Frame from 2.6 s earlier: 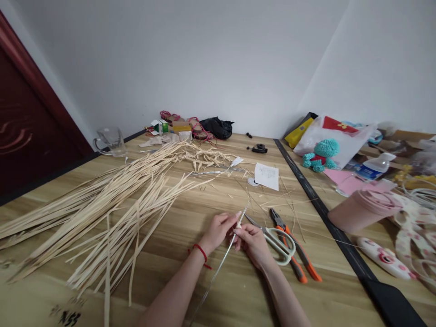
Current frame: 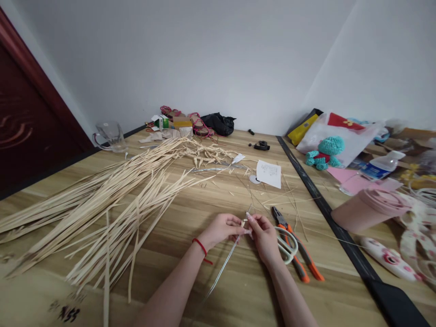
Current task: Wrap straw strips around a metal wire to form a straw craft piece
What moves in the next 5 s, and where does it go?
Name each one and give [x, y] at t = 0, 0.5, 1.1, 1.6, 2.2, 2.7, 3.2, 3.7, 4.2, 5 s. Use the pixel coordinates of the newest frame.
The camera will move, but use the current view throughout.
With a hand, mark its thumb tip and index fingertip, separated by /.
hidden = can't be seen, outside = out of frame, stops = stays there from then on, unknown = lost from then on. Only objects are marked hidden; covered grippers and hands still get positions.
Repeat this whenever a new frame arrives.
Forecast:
short straw strip: [244, 223] [239, 214] [248, 220] [246, 219] [242, 218] [242, 217] [244, 219] stops
left hand: [248, 233]/[243, 226] [246, 226]/[245, 221] [250, 233]/[254, 231] [249, 231]/[252, 227] [249, 229]/[249, 229] [249, 229]/[250, 227] [251, 233]/[251, 231] [253, 236]/[252, 234] [253, 238]/[252, 236] [253, 234]/[249, 231]
right hand: [250, 218]/[250, 221] [254, 215]/[249, 214] [253, 217]/[249, 212] [251, 217]/[251, 207] [250, 218]/[243, 208] [260, 212]/[245, 207] [251, 215]/[244, 207] [252, 215]/[248, 209] [250, 215]/[246, 211] [249, 217]/[247, 222]

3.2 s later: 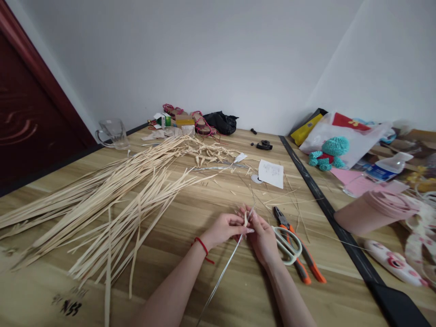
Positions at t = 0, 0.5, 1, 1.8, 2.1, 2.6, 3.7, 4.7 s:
left hand: [253, 232]/[252, 231] [254, 236]/[254, 234] [254, 238]/[253, 235] [254, 234]/[251, 231] [253, 229]/[249, 232] [248, 222]/[249, 230] [245, 223]/[251, 230] [235, 210]/[235, 223]
right hand: [253, 214]/[246, 207] [254, 215]/[250, 209] [252, 215]/[248, 211] [250, 217]/[248, 221] [250, 216]/[248, 223] [255, 214]/[251, 221] unknown

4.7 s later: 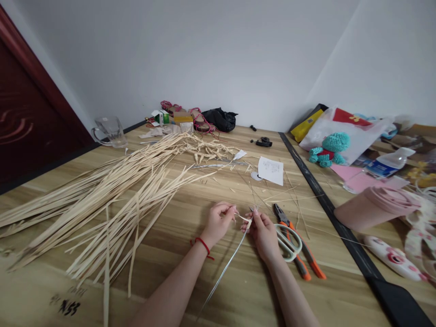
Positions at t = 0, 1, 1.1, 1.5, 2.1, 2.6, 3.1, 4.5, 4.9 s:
thin metal wire: [232, 257] [252, 259] [257, 259] [256, 260] [253, 262] [251, 263] [253, 267] [252, 269] [247, 267]
left hand: [235, 207]/[235, 221] [239, 213]/[238, 225] [239, 213]/[238, 225] [242, 215]/[239, 228] [248, 223]/[242, 235] [251, 227]/[245, 238] [248, 226]/[241, 238] [248, 220]/[241, 234] [239, 211]/[239, 222]
right hand: [254, 211]/[249, 216] [256, 213]/[255, 207] [256, 211]/[255, 208] [253, 212]/[251, 210] [251, 210]/[244, 213] [249, 213]/[244, 215] [247, 214]/[245, 216] [249, 213]/[245, 215] [245, 222]/[242, 221]

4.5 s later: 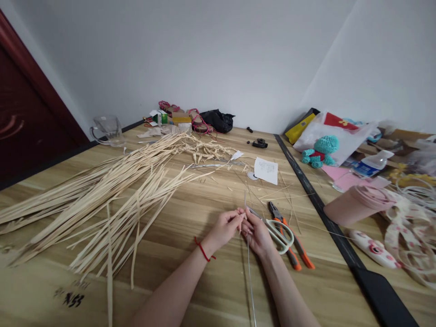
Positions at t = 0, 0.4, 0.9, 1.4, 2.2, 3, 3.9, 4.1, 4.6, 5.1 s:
thin metal wire: [249, 260] [244, 258] [239, 260] [244, 260] [245, 259] [250, 255] [240, 256] [240, 256] [245, 256] [244, 255]
short straw strip: [243, 215] [237, 214] [230, 214] [230, 216] [231, 214] [230, 208] [233, 214] [234, 216] [234, 215] [237, 210]
left hand: [245, 215]/[238, 228] [237, 207]/[236, 217] [234, 206]/[233, 212] [236, 208]/[235, 214] [235, 206]/[233, 196] [234, 212]/[239, 208] [234, 210]/[242, 208] [235, 214]/[243, 211] [231, 204]/[234, 206] [231, 203]/[234, 202]
right hand: [245, 209]/[242, 211] [242, 217]/[239, 217] [228, 222]/[229, 226] [227, 219]/[231, 231] [230, 218]/[229, 229] [239, 216]/[232, 218] [231, 229]/[221, 231] [230, 231]/[219, 234] [234, 223]/[227, 212] [237, 216]/[232, 211]

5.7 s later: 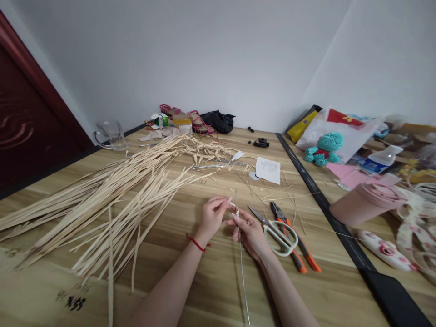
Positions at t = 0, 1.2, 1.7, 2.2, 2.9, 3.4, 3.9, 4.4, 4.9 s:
left hand: [229, 203]/[233, 201] [237, 209]/[235, 208] [235, 208]/[230, 206] [234, 207]/[227, 203] [234, 209]/[231, 206] [233, 209]/[231, 208] [235, 211]/[234, 204] [237, 209]/[233, 199] [235, 209]/[236, 215]
right hand: [235, 218]/[231, 208] [232, 220]/[231, 207] [232, 220]/[233, 206] [232, 219]/[230, 209] [231, 222]/[229, 210] [231, 223]/[229, 209] [231, 223]/[229, 211] [231, 222]/[228, 210] [230, 224]/[226, 220]

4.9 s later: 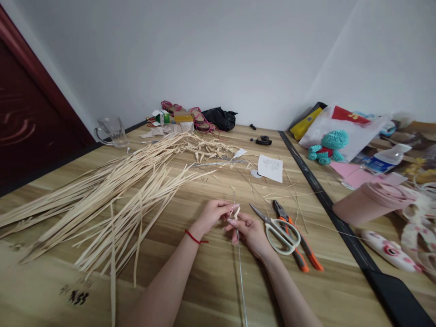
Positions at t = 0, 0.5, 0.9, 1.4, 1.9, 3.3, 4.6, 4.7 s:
thin metal wire: [240, 258] [241, 258] [243, 258] [246, 259] [246, 260] [253, 259] stops
left hand: [237, 207]/[238, 212] [229, 211]/[237, 211] [234, 214]/[239, 210] [233, 216]/[239, 211] [238, 213]/[237, 214] [231, 209]/[239, 209] [238, 209]/[235, 214] [237, 209]/[234, 214]
right hand: [231, 222]/[227, 217] [235, 220]/[229, 215] [235, 220]/[230, 221] stops

